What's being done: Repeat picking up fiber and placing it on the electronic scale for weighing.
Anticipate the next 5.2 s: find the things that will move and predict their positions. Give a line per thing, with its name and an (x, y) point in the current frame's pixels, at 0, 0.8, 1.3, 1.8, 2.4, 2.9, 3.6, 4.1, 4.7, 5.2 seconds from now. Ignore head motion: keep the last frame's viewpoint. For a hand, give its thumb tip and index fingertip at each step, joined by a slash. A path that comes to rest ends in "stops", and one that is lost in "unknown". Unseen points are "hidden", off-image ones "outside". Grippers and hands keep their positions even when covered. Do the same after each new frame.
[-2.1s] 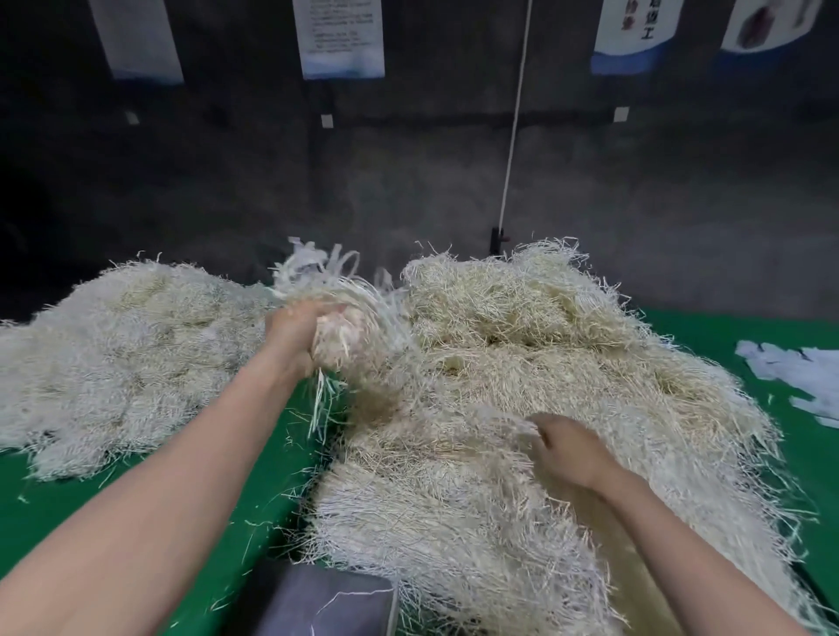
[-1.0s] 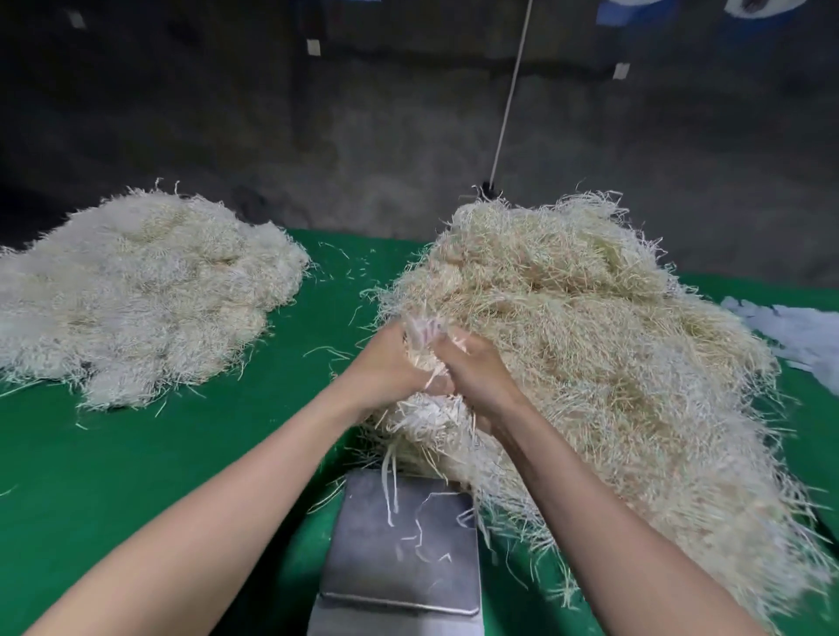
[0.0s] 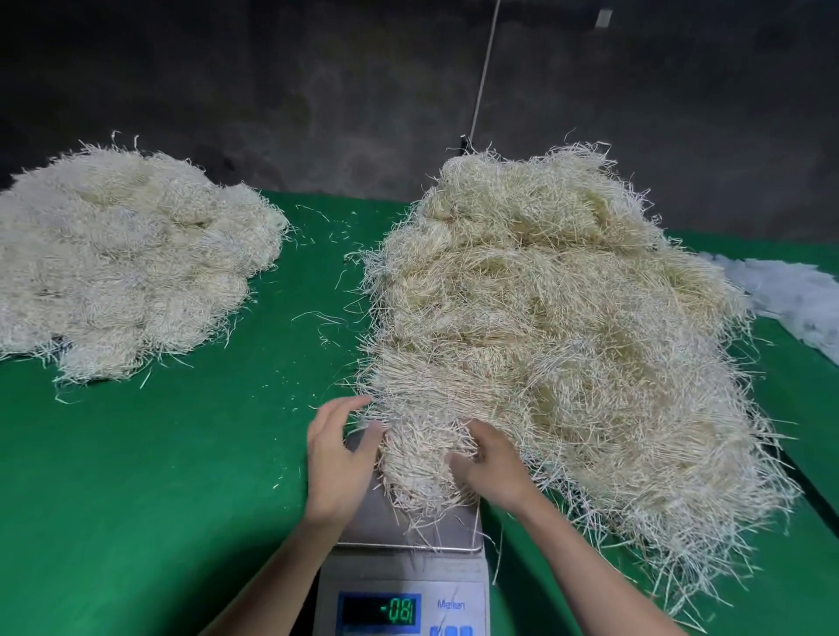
ball of pale fiber: (422, 462) (418, 476) (418, 476) (418, 476) (402, 479) (421, 398) (448, 383) (447, 345) (444, 340) (472, 351)
left hand: (379, 420)/(374, 395) (377, 408)/(384, 391) (381, 402)/(392, 394) (383, 401)/(392, 395) (382, 449)/(395, 444) (409, 335)/(447, 355) (432, 315)/(441, 317) (419, 303)/(450, 327) (428, 328)/(451, 337) (482, 310)/(461, 311)
right hand: (442, 452)/(454, 415) (459, 436)/(464, 392) (463, 426)/(464, 387) (459, 426)/(460, 388) (387, 528)/(390, 416) (446, 409)/(407, 334) (447, 319)/(446, 290) (466, 326)/(453, 346) (461, 341)/(444, 354) (470, 295)/(463, 290)

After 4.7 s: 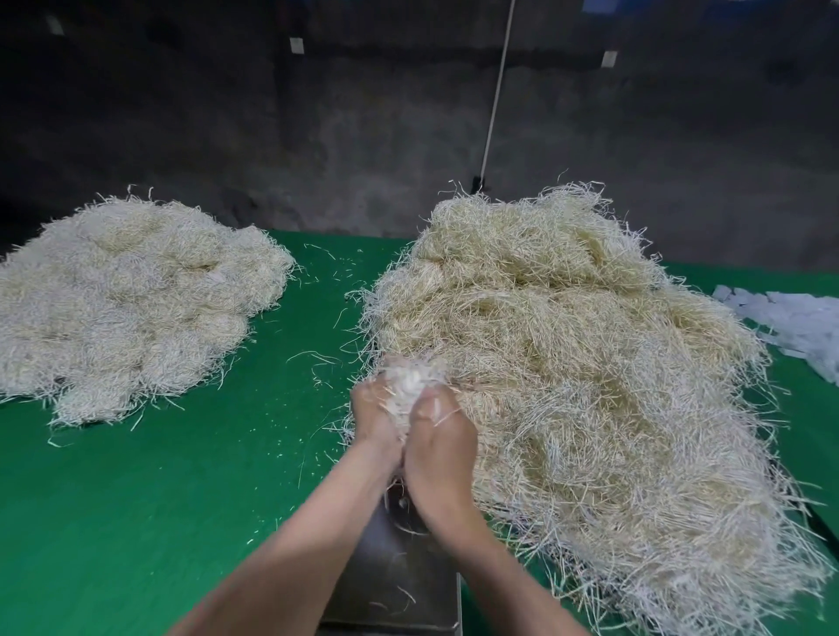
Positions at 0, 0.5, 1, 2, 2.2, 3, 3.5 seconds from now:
ball of pale fiber: (409, 396) (434, 410) (432, 428) (421, 425) (440, 403) (431, 389) (444, 405)
left hand: (401, 379)/(420, 391) (451, 363)/(432, 363) (408, 372)/(422, 393) (413, 358)/(409, 364) (413, 361)/(410, 358) (410, 326)/(414, 353) (412, 366)/(448, 381)
right hand: (430, 395)/(409, 410) (432, 351)/(431, 343) (438, 357)/(437, 402) (418, 375)/(438, 336) (467, 334)/(456, 347) (475, 361)/(485, 344) (468, 360)/(482, 371)

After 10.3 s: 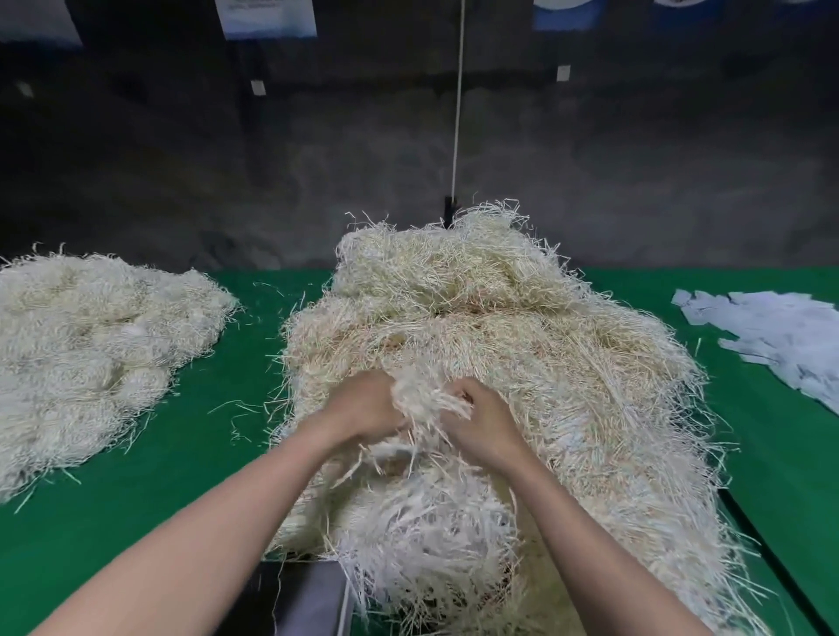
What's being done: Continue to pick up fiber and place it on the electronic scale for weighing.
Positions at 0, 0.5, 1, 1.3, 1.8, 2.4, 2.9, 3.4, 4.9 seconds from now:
bundle of pale fiber: (419, 404) (323, 344) (319, 331) (331, 434) (283, 423) (245, 493) (315, 533) (311, 477) (322, 416)
left hand: (391, 415)/(389, 412) (307, 300)/(308, 293) (308, 289)/(327, 298) (264, 455)/(303, 413) (200, 495)/(180, 449) (204, 487)/(206, 485) (308, 515)/(305, 511) (302, 459)/(308, 460) (286, 440)/(297, 428)
right hand: (443, 420)/(436, 398) (540, 501)/(523, 488) (282, 445)/(298, 435) (324, 405)/(273, 419) (229, 395)/(277, 409) (341, 519)/(343, 529) (360, 595)/(358, 585) (306, 467)/(281, 471) (323, 378)/(292, 393)

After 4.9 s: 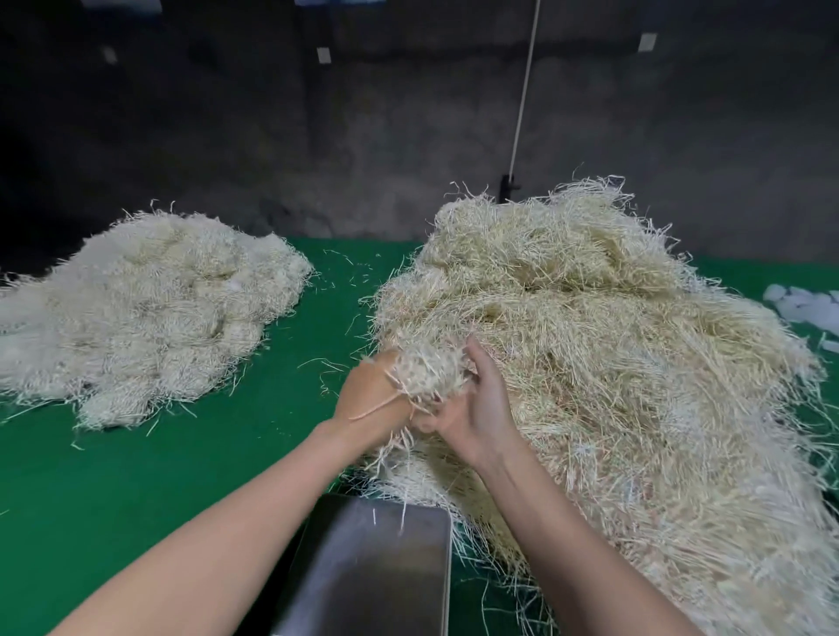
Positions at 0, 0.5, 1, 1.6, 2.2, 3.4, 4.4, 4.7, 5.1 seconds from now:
bundle of pale fiber: (426, 376) (396, 468) (389, 545) (373, 551) (372, 559) stops
small tuft of pale fiber: hidden hidden hidden hidden hidden hidden (564, 396) (557, 380) (539, 382)
left hand: (406, 393)/(416, 383) (381, 497)/(370, 435) (326, 580)/(348, 517) (296, 559)/(318, 515) (268, 530)/(292, 505) (428, 455)/(439, 445) (559, 363)/(550, 359) (561, 342)/(559, 341) (513, 339)/(511, 332)
right hand: (459, 337)/(418, 350) (404, 440)/(448, 441) (420, 564)/(418, 537) (416, 586)/(433, 537) (410, 559)/(430, 487) (638, 510)/(618, 439) (608, 369)/(627, 356) (570, 411)/(586, 386) (613, 453)/(590, 407)

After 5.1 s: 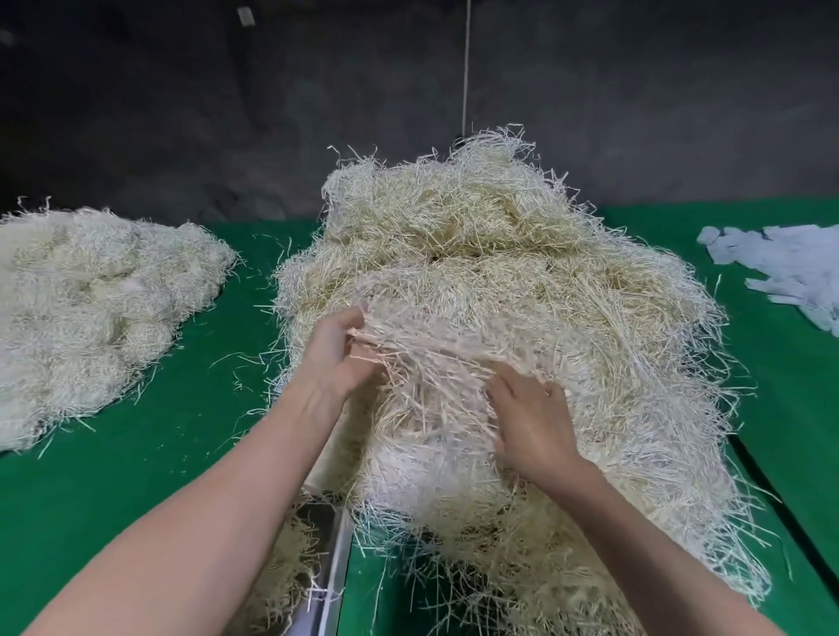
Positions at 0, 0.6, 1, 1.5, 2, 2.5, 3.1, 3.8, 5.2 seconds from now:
small tuft of pale fiber: (419, 361) (396, 347) (370, 372) (362, 352) (348, 344) (297, 328) (159, 317) (127, 446) (229, 564)
left hand: (378, 319)/(379, 310) (414, 311)/(405, 308) (354, 329)/(325, 340) (402, 263)/(383, 304) (357, 314)/(360, 312) (267, 257)/(295, 274) (87, 217)/(88, 279) (57, 398)/(120, 352) (224, 564)/(243, 502)
right hand: (507, 425)/(483, 380) (370, 406)/(401, 282) (505, 425)/(494, 401) (333, 426)/(348, 387) (439, 392)/(437, 384) (500, 430)/(480, 392) (265, 381)/(255, 382) (138, 412)/(162, 409) (249, 568)/(247, 513)

